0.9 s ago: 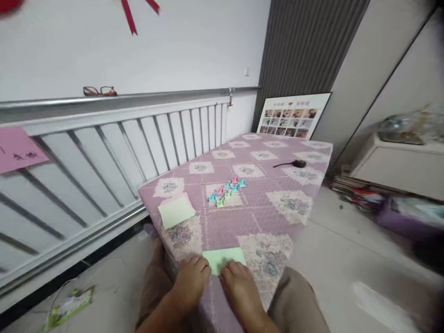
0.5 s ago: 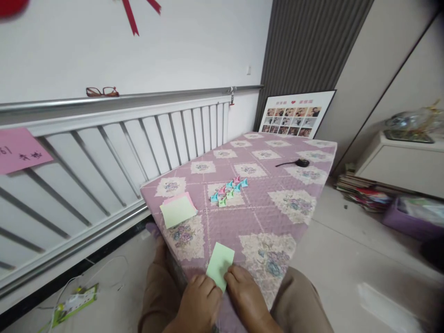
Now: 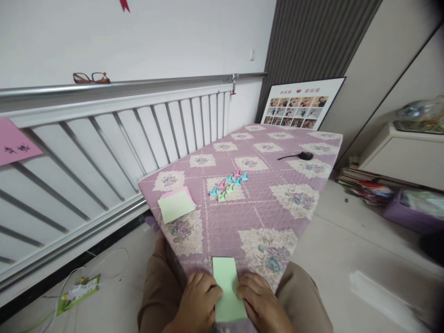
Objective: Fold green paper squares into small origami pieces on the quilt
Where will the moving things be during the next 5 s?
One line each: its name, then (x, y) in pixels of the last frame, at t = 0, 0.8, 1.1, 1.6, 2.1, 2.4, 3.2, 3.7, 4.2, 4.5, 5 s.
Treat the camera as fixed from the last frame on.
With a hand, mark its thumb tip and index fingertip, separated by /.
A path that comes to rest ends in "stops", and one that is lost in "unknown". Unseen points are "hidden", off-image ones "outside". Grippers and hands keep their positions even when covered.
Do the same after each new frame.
light green paper square: (228, 288) (225, 274) (226, 273) (225, 274) (225, 273) (226, 271) (225, 273) (223, 272) (228, 266) (231, 273) (225, 268)
left hand: (211, 300)/(221, 295) (216, 279)/(212, 289) (216, 278)/(211, 286) (217, 277)/(211, 285) (214, 279)/(213, 275) (231, 293)/(234, 287) (213, 301)/(218, 291) (213, 300)/(218, 290) (209, 284)/(216, 268) (214, 285)/(220, 284) (201, 281)/(210, 277)
right hand: (242, 294)/(238, 300) (236, 274)/(240, 284) (236, 273)/(241, 284) (235, 273)/(241, 283) (235, 273)/(241, 283) (240, 271)/(241, 275) (239, 284)/(242, 284) (236, 272)/(236, 273) (240, 277)/(234, 281) (233, 286)/(233, 286) (225, 287)/(221, 286)

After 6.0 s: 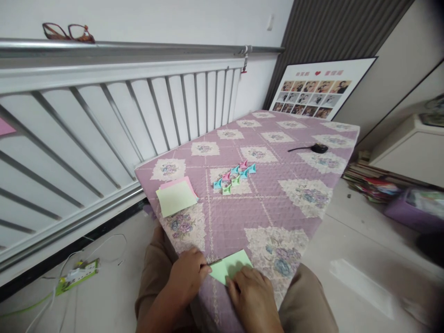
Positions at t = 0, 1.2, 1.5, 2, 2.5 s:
left hand: (207, 265)/(205, 270) (203, 263)/(203, 262) (219, 283)/(223, 275) (217, 290)/(223, 278) (200, 283)/(207, 269)
right hand: (232, 276)/(234, 286) (231, 275)/(234, 286) (232, 274)/(234, 280) (229, 300)/(223, 284) (244, 303)/(235, 297)

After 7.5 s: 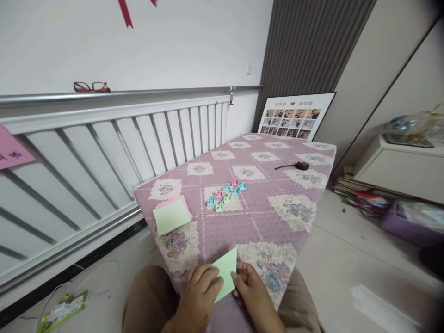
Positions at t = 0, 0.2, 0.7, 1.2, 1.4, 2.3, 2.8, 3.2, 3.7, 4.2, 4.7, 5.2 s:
left hand: (216, 286)/(224, 279) (216, 285)/(224, 281) (216, 292)/(224, 287) (208, 286)/(215, 285) (206, 278)/(208, 282) (206, 272)/(203, 278) (208, 272)/(203, 276) (209, 272)/(203, 275) (207, 271)/(207, 271) (218, 286)/(223, 281) (201, 291)/(209, 281) (201, 285)/(207, 280)
right hand: (230, 270)/(231, 267) (232, 273)/(233, 261) (232, 280)/(230, 283) (229, 294)/(227, 294) (229, 289)/(230, 295) (229, 281)/(232, 290) (228, 282)/(232, 289) (228, 282)/(232, 290) (229, 282)/(232, 286) (228, 286)/(223, 285) (231, 296)/(223, 288) (240, 301)/(229, 295)

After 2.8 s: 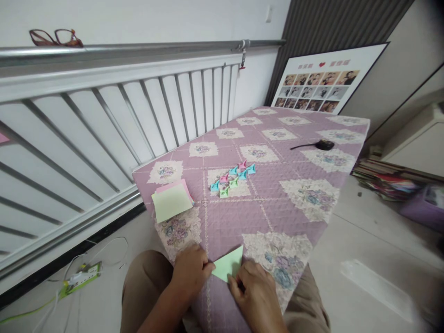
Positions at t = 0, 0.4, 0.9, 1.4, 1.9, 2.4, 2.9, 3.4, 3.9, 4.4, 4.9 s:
light green paper square: (229, 265) (228, 264) (228, 265) (231, 262) (228, 266) (229, 267) (233, 267) (231, 270) (228, 273) (228, 277) (221, 297)
left hand: (211, 264)/(205, 268) (212, 263)/(206, 267) (210, 263)/(210, 262) (222, 282)/(227, 275) (203, 283)/(212, 273) (203, 277)/(209, 271) (228, 290)/(235, 278) (225, 298)/(240, 285) (218, 302)/(233, 292) (219, 296)/(217, 281) (217, 301)/(220, 290)
right hand: (233, 276)/(238, 284) (233, 276)/(238, 286) (234, 276)/(237, 281) (234, 283)/(228, 280) (236, 292)/(227, 283) (246, 298)/(234, 289) (248, 275)/(244, 262) (242, 254)/(243, 249) (235, 287)/(240, 252) (234, 292)/(252, 256) (246, 309)/(240, 296)

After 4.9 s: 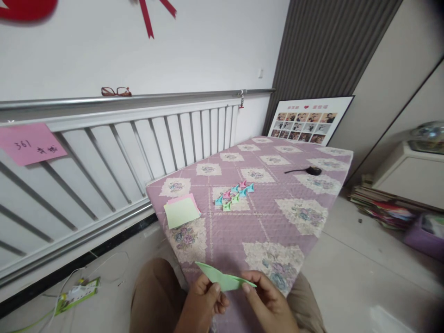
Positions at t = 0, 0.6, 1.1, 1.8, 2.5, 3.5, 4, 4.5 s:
light green paper square: (225, 279) (217, 283) (218, 290) (222, 291) (229, 302) (232, 295) (225, 288) (219, 288)
left hand: (222, 281)/(224, 280) (224, 285)/(224, 287) (226, 290)/(223, 289) (220, 289)/(222, 290) (222, 299)/(224, 300) (218, 288)/(214, 299) (220, 292)/(221, 294) (221, 292)/(219, 294)
right hand: (244, 282)/(240, 279) (236, 291)/(236, 294) (234, 295)/(234, 296) (237, 295)/(233, 299) (229, 291)/(234, 309) (231, 284)/(238, 300) (227, 286)/(236, 304) (232, 307)/(226, 308)

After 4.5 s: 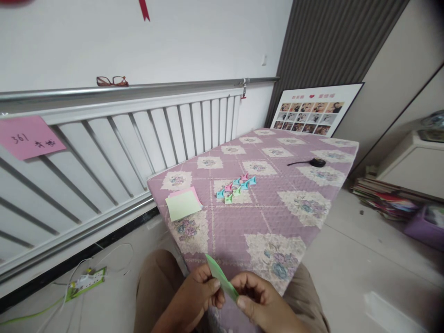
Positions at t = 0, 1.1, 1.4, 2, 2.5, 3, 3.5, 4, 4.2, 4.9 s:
light green paper square: (223, 278) (226, 287) (223, 289) (219, 296) (223, 298) (227, 285) (231, 290) (237, 298) (242, 313) (237, 331)
left hand: (224, 281)/(223, 283) (222, 281)/(221, 283) (223, 284)/(220, 285) (222, 293)/(219, 289) (219, 290)/(220, 290) (222, 285)/(225, 286) (223, 293)/(233, 274) (228, 294)/(240, 263) (236, 295)/(242, 287) (237, 324)/(238, 329)
right hand: (237, 296)/(230, 297) (235, 284)/(237, 293) (237, 291)/(235, 302) (233, 322)/(233, 318) (232, 308)/(235, 300) (238, 297)/(236, 296) (239, 297)/(238, 306) (246, 304)/(238, 311) (244, 307)/(238, 316) outside/(238, 328)

